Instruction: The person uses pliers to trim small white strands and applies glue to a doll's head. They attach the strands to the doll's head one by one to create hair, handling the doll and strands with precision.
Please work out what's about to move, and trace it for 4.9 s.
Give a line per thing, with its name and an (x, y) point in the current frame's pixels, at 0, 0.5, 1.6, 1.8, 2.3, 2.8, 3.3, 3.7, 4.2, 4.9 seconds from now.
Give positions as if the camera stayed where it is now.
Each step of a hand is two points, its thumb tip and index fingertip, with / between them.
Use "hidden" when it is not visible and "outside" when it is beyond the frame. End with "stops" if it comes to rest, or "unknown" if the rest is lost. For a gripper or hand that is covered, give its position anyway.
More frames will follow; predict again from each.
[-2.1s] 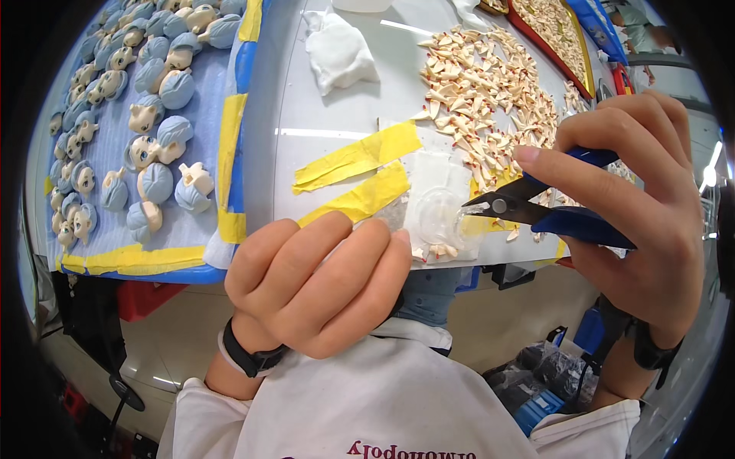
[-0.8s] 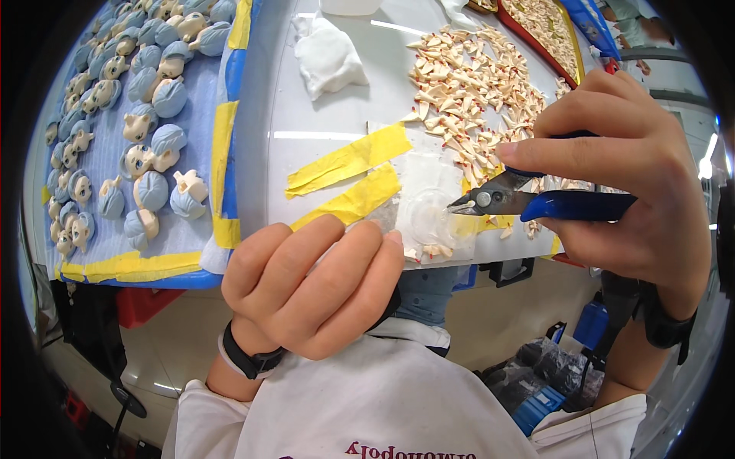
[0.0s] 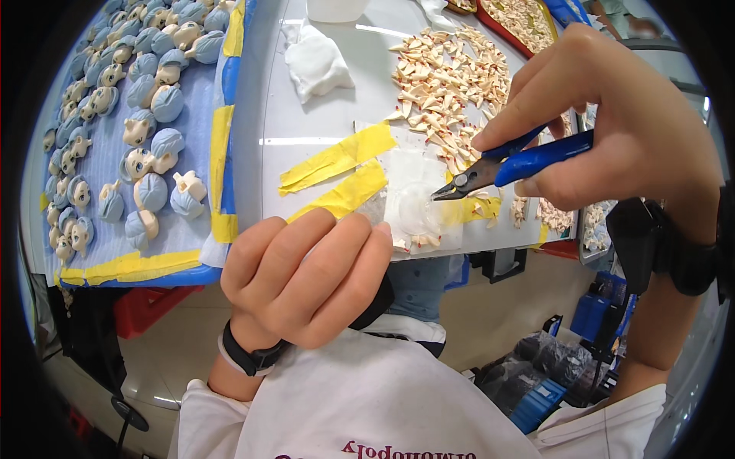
blue-handled cutting pliers: (496, 168) (509, 190) (506, 197) (500, 195) (499, 189) (546, 188) (548, 212) (555, 222) (581, 228) (537, 262)
larger crumpled white tissue: (317, 62) (317, 62) (317, 62) (317, 62) (317, 62) (317, 62) (317, 62) (321, 73) (314, 157) (453, 285)
left hand: (344, 243)/(378, 230) (354, 247)/(380, 237) (358, 242)/(376, 232) (357, 241)/(371, 231) (362, 239)/(374, 230) (353, 245)/(373, 229) (307, 198)/(347, 148) (309, 91)/(320, 49) (356, 179)/(354, 111) (486, 356)/(435, 205)
right hand: (553, 192)/(503, 137) (560, 217)/(518, 153) (552, 230)/(519, 162) (553, 224)/(517, 162) (550, 219)/(515, 159) (597, 229)/(569, 146) (581, 248)/(573, 183) (579, 257)/(578, 197) (591, 267)/(604, 202) (562, 299)/(580, 239)

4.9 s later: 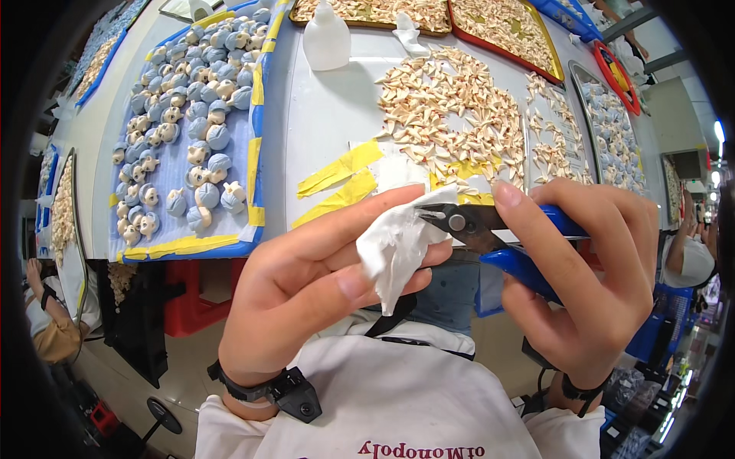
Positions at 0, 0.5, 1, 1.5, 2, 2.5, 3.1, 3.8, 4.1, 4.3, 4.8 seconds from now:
blue-handled cutting pliers: (496, 232) (481, 246) (540, 232) (547, 247) (556, 271) (551, 254) (544, 249) (556, 242) (568, 252) (581, 251) (566, 271)
larger crumpled white tissue: (396, 243) (398, 245) (382, 224) (290, 135) (273, 104) (286, 91) (323, 100) (331, 116) stops
smaller white tissue strip: (408, 36) (408, 36) (408, 36) (408, 36) (408, 36) (408, 36) (408, 36) (414, 43) (394, 47) (422, 23) (527, 244)
left hand: (383, 273)/(395, 192) (399, 246)/(404, 206) (364, 230)/(370, 203) (277, 140)/(276, 121) (259, 102)/(258, 91) (273, 93)/(277, 78) (302, 104)/(308, 79) (419, 31)/(424, 26) (390, 35)/(394, 26) (428, 12)/outside (545, 242)/(541, 217)
right hand: (544, 274)/(521, 196) (535, 286)/(496, 219) (587, 284)/(565, 206) (582, 293)/(578, 212) (574, 301)/(588, 232) (557, 285)/(567, 230) (550, 281)/(563, 229) (558, 271)/(574, 226) (569, 277)/(586, 238) (581, 277)/(599, 239) (564, 302)/(596, 247)

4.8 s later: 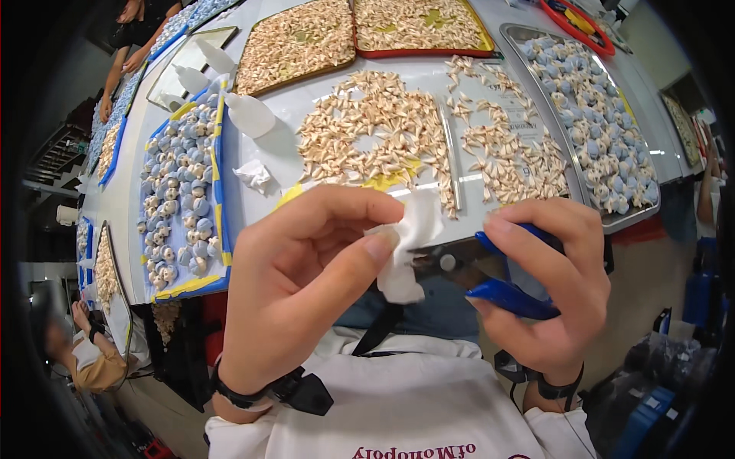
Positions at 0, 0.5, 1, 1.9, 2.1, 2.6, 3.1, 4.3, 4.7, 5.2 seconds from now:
blue-handled cutting pliers: (478, 264) (505, 270) (517, 283) (535, 279) (527, 274) (461, 310) (457, 310) (488, 344) (570, 307) (486, 330)
smaller white tissue strip: (408, 244) (411, 278) (476, 302) (460, 304) (455, 308) (438, 300) (435, 292) (459, 334) (391, 306) (457, 307)
left hand: (375, 242)/(390, 216) (382, 282)/(392, 250) (457, 302)/(463, 283) (415, 301)/(423, 296) (418, 309)/(431, 301) (372, 294)/(430, 281) (429, 321)/(433, 282) (453, 338)/(448, 334) (385, 307)/(383, 308) (438, 339)/(448, 305)
right hand: (498, 299)/(504, 228) (499, 306)/(523, 225) (482, 299)/(498, 264) (505, 305)/(517, 277) (499, 296)/(507, 263) (473, 326)/(456, 256) (474, 324)/(458, 255) (509, 350)/(501, 319) (578, 317)/(581, 284) (507, 347)/(499, 295)

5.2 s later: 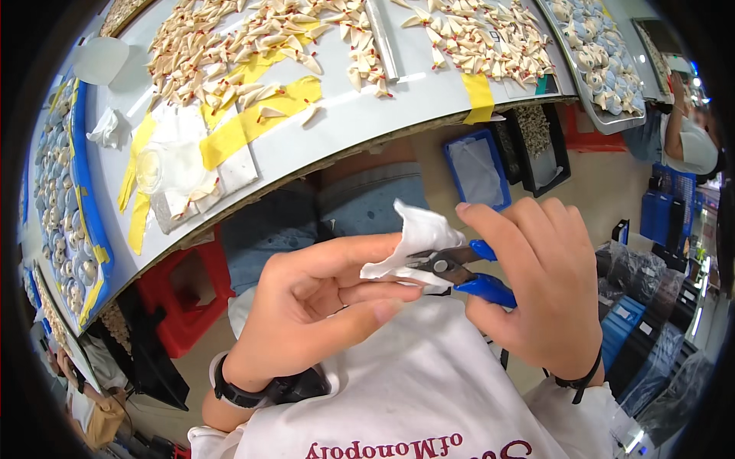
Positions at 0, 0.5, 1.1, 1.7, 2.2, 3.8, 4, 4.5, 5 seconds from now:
blue-handled cutting pliers: (463, 269) (446, 274) (464, 281) (425, 273) (468, 256) (455, 294) (447, 285) (448, 274) (425, 275)
smaller white tissue strip: (413, 241) (406, 240) (379, 259) (381, 254) (330, 255) (383, 259) (384, 259) (381, 260) (383, 276)
left hand: (393, 303)/(400, 242) (393, 284)/(395, 243) (367, 280)/(370, 259) (379, 282)/(367, 253) (315, 253)/(308, 266) (364, 284)/(365, 267) (364, 283)/(369, 267) (332, 278)/(373, 263) (384, 267)/(379, 257)
right hand: (495, 288)/(476, 216) (475, 288)/(461, 214) (490, 293)/(478, 233) (450, 285)/(438, 228) (491, 275)/(485, 234) (446, 339)/(440, 257) (441, 319)/(458, 236) (459, 294)/(451, 219) (444, 292)/(425, 231)

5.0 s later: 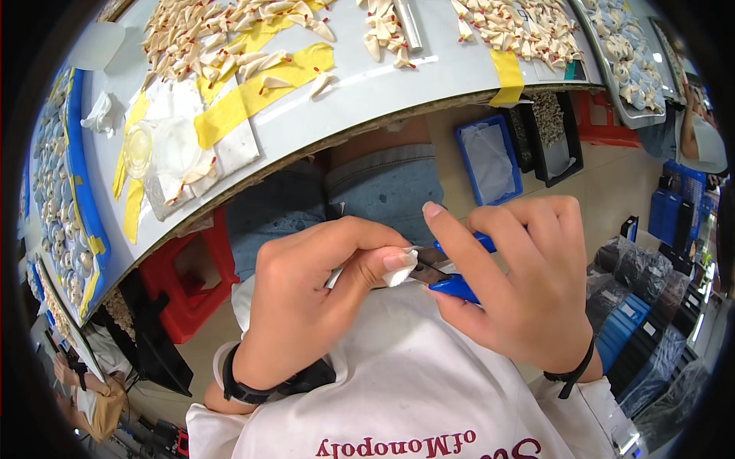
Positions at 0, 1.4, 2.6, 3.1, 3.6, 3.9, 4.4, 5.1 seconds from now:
blue-handled cutting pliers: (442, 266) (458, 263) (460, 268) (481, 265) (504, 272) (509, 263) (506, 276) (502, 257)
smaller white tissue strip: (397, 267) (435, 266) (417, 259) (368, 247) (369, 248) (371, 247) (374, 247) (381, 250)
left hand: (399, 257)/(393, 246) (396, 271)/(404, 257) (392, 270)/(404, 237) (340, 256)/(342, 228) (338, 258)/(349, 228) (339, 257)/(352, 230) (342, 257)/(352, 231) (352, 260)/(360, 234)
right hand: (461, 284)/(444, 219) (471, 288)/(459, 220) (488, 284)/(471, 219) (490, 301)/(478, 225) (504, 329)/(468, 259) (537, 292)/(453, 258) (549, 296)/(443, 274) (518, 300)/(448, 270)

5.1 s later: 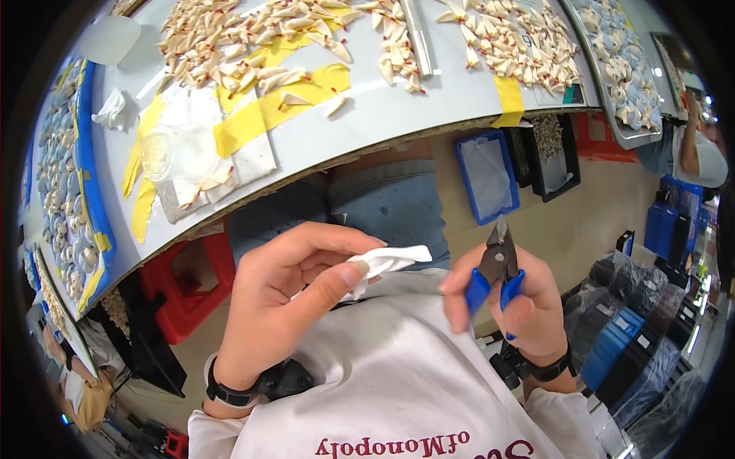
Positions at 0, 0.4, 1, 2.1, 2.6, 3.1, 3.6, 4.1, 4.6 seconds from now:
blue-handled cutting pliers: (497, 270) (525, 273) hidden hidden hidden hidden hidden hidden hidden
smaller white tissue strip: (385, 260) (382, 256) (359, 251) (379, 242) (408, 308) (379, 291) (375, 302) (349, 272) (322, 256)
left hand: (357, 269)/(365, 244) (356, 268)/(370, 245) (333, 259)/(351, 239) (363, 245)/(372, 231) (382, 318)/(394, 250) (361, 312)/(358, 276) (340, 291)/(341, 271) (327, 285)/(327, 233) (330, 281)/(325, 245)
right hand: (512, 309)/(447, 281) (509, 309)/(472, 258) unknown

